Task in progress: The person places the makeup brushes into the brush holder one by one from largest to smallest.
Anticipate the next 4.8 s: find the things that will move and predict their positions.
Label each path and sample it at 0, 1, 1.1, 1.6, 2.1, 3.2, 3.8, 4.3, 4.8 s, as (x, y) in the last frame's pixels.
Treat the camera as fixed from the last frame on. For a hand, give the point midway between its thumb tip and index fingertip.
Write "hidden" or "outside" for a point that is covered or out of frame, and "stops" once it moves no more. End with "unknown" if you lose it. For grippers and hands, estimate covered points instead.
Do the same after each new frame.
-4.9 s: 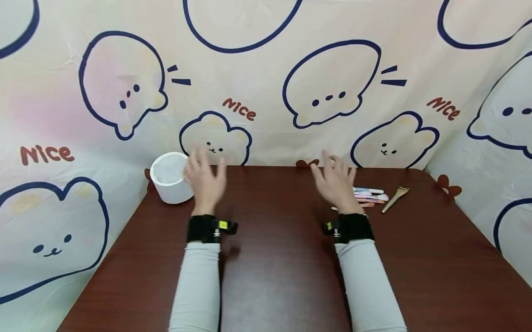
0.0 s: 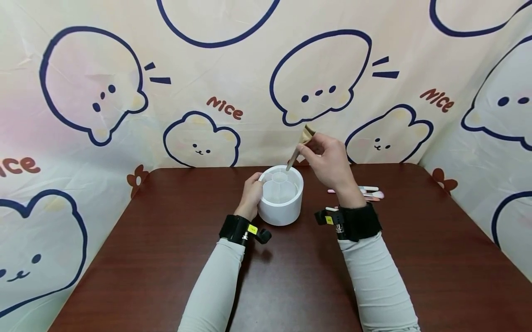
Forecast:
gold flat makeup brush: (299, 148) (292, 154) (292, 155) (289, 163) (283, 167) stops
light blue brush with cream bristles: (367, 188) (367, 188) (367, 188) (367, 188) hidden (350, 189) (348, 198) (341, 197) (338, 160)
right hand: (308, 145) (300, 152) (300, 154) (296, 170) (312, 157) (358, 190) (355, 198) (349, 196) (342, 158)

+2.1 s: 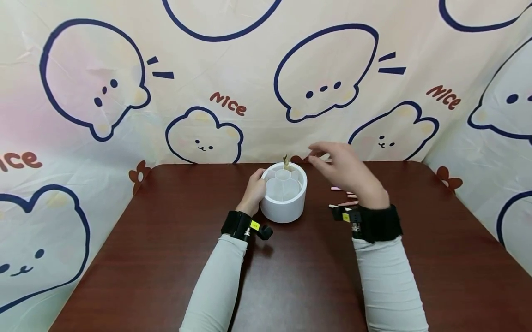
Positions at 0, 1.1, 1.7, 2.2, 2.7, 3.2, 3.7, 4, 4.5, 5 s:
light blue brush with cream bristles: hidden (354, 187) (352, 196) (345, 195) (343, 157) (321, 140) (304, 151) (302, 155) (298, 164) (296, 164)
right hand: (317, 155) (362, 188) (358, 196) (352, 194) (347, 156) (329, 137) (313, 149) (311, 155) (306, 165) (304, 168)

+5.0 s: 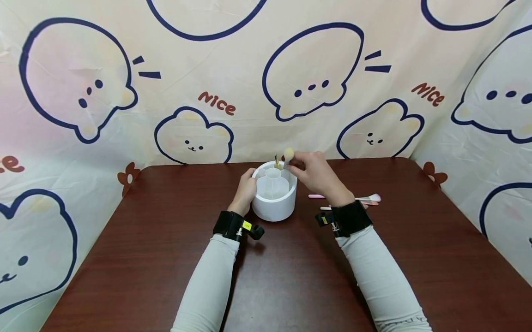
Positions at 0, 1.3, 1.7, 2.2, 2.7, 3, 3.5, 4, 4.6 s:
slim pink makeup brush: (318, 196) (318, 196) (318, 196) (327, 195) (330, 201) (335, 199) (332, 193) (330, 174) (315, 166)
right hand: (293, 166) (312, 154) (331, 165) (339, 193) (339, 194) (337, 193) (332, 183) (329, 163) (323, 155)

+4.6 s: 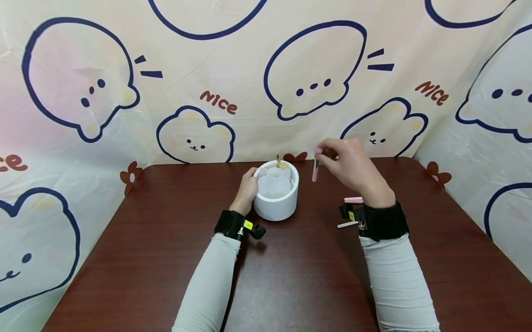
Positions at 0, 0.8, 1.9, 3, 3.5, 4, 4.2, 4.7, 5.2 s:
slim pink makeup brush: (316, 165) (298, 168) (293, 183) stops
pink brush with fluffy pink-white head: (356, 200) (356, 200) (356, 200) (363, 199) (352, 200) (341, 198) (340, 193) (339, 169) (330, 164)
right hand: (324, 154) (309, 161) (321, 160) (376, 189) (361, 195) (346, 195) (346, 189) (346, 163) (339, 159)

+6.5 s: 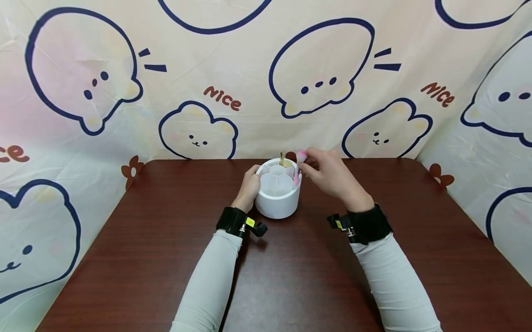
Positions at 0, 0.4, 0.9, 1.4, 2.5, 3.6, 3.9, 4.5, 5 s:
rose brush with pink ferrule and orange bristles: (360, 205) (360, 205) (360, 205) (360, 205) (348, 203) (334, 174) (325, 173) (307, 172) (296, 174)
right hand: (307, 164) (304, 167) (323, 160) (376, 160) (359, 204) (338, 173) (330, 172) (315, 173) (306, 174)

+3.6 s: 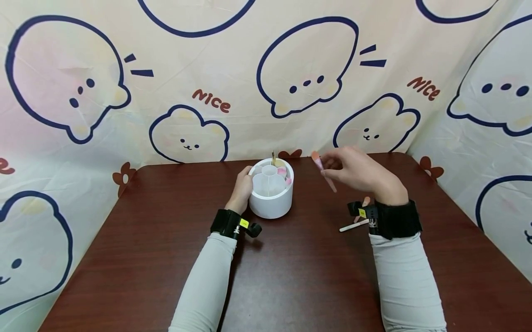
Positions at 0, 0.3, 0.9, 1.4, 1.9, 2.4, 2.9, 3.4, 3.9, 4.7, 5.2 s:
rose brush with pink ferrule and orange bristles: (324, 172) (315, 171) (297, 171) (287, 173) (281, 176) (280, 183) (283, 187) stops
slim rose-brown makeup brush: (362, 208) (362, 208) (362, 208) (362, 208) (362, 208) (362, 208) (362, 208) (362, 208) (358, 211) (340, 188) (329, 169)
right hand: (328, 170) (320, 170) (305, 172) (296, 173) (290, 179) (296, 177) (340, 155) (375, 176) (370, 200) (346, 181) (334, 162)

